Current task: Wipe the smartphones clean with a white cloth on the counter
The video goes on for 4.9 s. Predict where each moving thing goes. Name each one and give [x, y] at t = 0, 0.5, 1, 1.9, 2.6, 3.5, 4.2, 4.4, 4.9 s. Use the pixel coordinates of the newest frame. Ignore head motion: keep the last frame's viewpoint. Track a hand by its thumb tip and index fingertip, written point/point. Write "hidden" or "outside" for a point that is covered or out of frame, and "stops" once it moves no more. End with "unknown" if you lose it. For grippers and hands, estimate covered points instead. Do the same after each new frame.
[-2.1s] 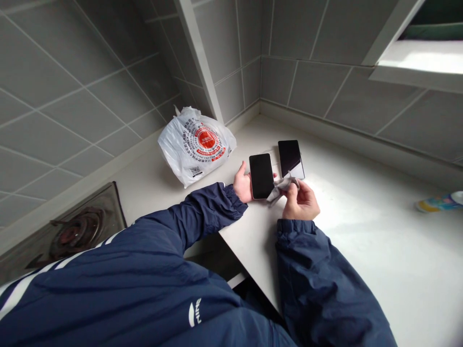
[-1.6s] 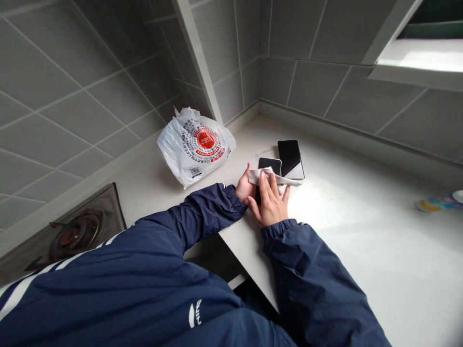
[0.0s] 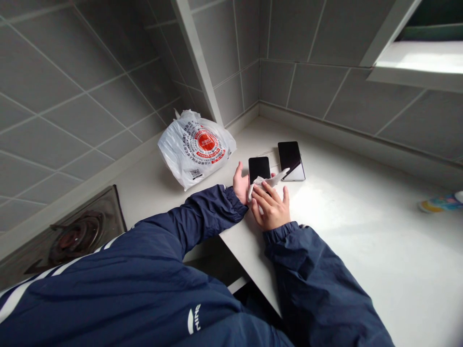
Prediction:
smaller black smartphone: [260, 177] [261, 178] [260, 177] [267, 183] [268, 186] [257, 178] [258, 176] [256, 171] [253, 165]
white cloth: [265, 183] [268, 185] [265, 182] [279, 173] [278, 175] [262, 185] [262, 196] stops
left hand: [240, 163]/[268, 166] [243, 164]/[270, 166] [242, 164]/[269, 167] [257, 173]/[278, 171] [257, 172]/[278, 174] [242, 164]/[269, 167] [250, 169]/[269, 166] [249, 166]/[265, 160] [257, 168]/[247, 150]
right hand: [253, 199]/[250, 193] [255, 196]/[255, 197] [251, 200]/[250, 191] [257, 197]/[263, 177] [254, 198]/[257, 182] [254, 199]/[253, 199] [258, 198]/[258, 201] stops

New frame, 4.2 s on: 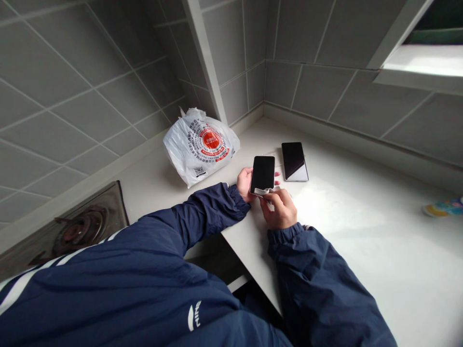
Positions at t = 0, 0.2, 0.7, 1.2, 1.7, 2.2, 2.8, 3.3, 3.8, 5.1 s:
smaller black smartphone: [263, 174] [261, 170] [259, 164] [261, 164] [269, 163] [271, 163] stops
white cloth: [267, 194] [267, 195] [266, 193] [266, 193] [265, 193] [270, 195] [279, 193] [284, 199] [296, 187] hidden
left hand: [255, 168]/[274, 165] [254, 164]/[270, 158] [262, 167]/[252, 149] [264, 166]/[254, 152] [272, 176]/[265, 154] [272, 180]/[263, 155] [271, 170]/[268, 183] [274, 178]/[269, 199] [270, 180]/[258, 196] [272, 173]/[270, 195]
right hand: [262, 195]/[263, 198] [262, 196]/[263, 201] [261, 197]/[261, 201] [261, 198]/[260, 201] [260, 197]/[261, 201] [267, 194]/[269, 198] [277, 193]/[278, 201] [275, 191]/[279, 198] [291, 185]/[300, 177] [281, 175]/[305, 174]

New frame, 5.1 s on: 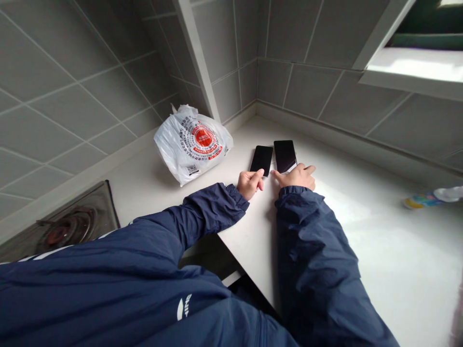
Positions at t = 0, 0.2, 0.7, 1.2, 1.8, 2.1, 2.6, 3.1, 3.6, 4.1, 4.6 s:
larger black smartphone: [286, 158] [286, 159] [289, 163] [268, 169] [264, 172] [265, 174] [266, 175] [266, 175] [265, 174] [267, 176] [267, 178]
white cloth: hidden hidden hidden hidden [283, 188] [298, 181] [272, 176] [270, 174] [264, 178] [261, 183] [272, 177]
left hand: [264, 169]/[263, 190] [264, 168]/[263, 189] [264, 168]/[266, 174] [254, 161]/[278, 162] [252, 162]/[278, 173] [255, 164]/[279, 177] [257, 163]/[280, 166] [257, 164]/[278, 167] [251, 161]/[277, 172] [247, 161]/[280, 183] [254, 162]/[281, 167]
right hand: [273, 171]/[297, 170] [277, 172]/[298, 169] [281, 174]/[301, 172] [258, 186]/[280, 177] [289, 179]/[289, 179] [311, 174]/[318, 172] [275, 188]/[269, 184] [265, 190]/[265, 179] [250, 199]/[251, 184] [249, 203]/[245, 193] [263, 193]/[262, 181]

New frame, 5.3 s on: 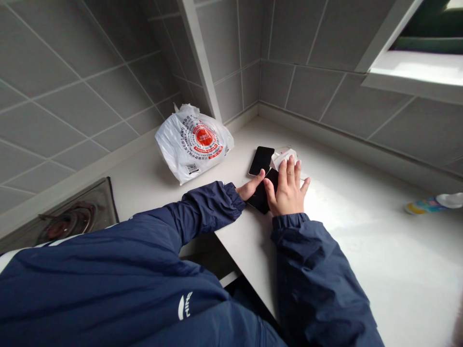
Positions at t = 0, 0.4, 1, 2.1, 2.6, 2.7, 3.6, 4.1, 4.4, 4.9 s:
larger black smartphone: [268, 190] [271, 182] [270, 178] [269, 188] [269, 178] [268, 177] [265, 175] [268, 183] [265, 182] [267, 176]
white cloth: [286, 162] [275, 167] [267, 178] [282, 171] [264, 183] [261, 184] [261, 191] [271, 174] [278, 171] [260, 183]
left hand: [267, 167]/[283, 166] [257, 165]/[282, 167] [252, 162]/[283, 176] [262, 168]/[286, 175] [253, 162]/[284, 178] unknown
right hand: [267, 180]/[284, 160] [255, 188]/[262, 169] [251, 196]/[251, 184] [264, 191]/[274, 171] [252, 198]/[249, 188] [249, 200]/[246, 191] [256, 198]/[252, 199] [263, 191]/[266, 177] [270, 189]/[273, 175] [257, 197]/[253, 191]

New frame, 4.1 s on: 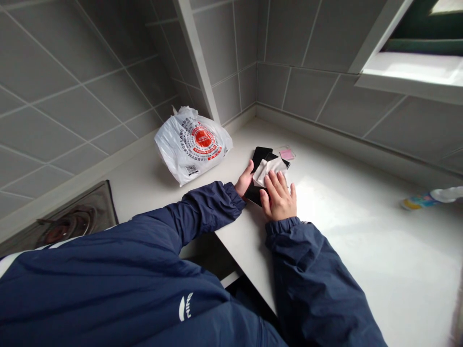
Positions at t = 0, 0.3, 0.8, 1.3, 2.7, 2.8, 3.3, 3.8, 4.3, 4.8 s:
larger black smartphone: [266, 182] [264, 182] [266, 176] [265, 175] [264, 179] [265, 180] [269, 175] [269, 183] [270, 191] [267, 193]
white cloth: [270, 173] [276, 170] [258, 182] [258, 182] [266, 178] [266, 179] [262, 182] [262, 180] [277, 171] [277, 169]
right hand: [262, 190]/[264, 177] [268, 188]/[271, 174] [256, 196]/[252, 190] [256, 195]/[252, 187] [264, 193]/[260, 184] [263, 193]/[260, 184] [255, 197]/[254, 185] [251, 198]/[251, 184] [262, 192]/[267, 173] [266, 191]/[273, 173]

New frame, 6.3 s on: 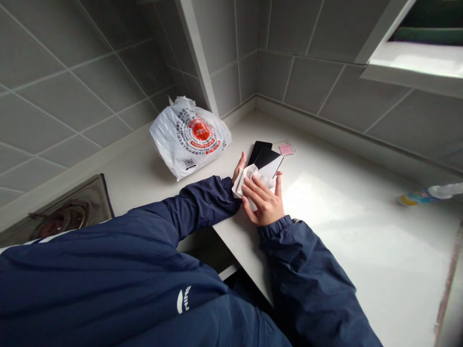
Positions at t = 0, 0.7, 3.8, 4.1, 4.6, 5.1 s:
larger black smartphone: [263, 169] hidden hidden [261, 172] [265, 170] [259, 178]
white cloth: [251, 182] [253, 175] [256, 176] [246, 182] [253, 170] [267, 158]
right hand: [244, 197]/[240, 187] [245, 194]/[245, 178] [246, 193]/[247, 178] [240, 198]/[238, 186] [244, 184]/[244, 171] [259, 170]/[264, 158]

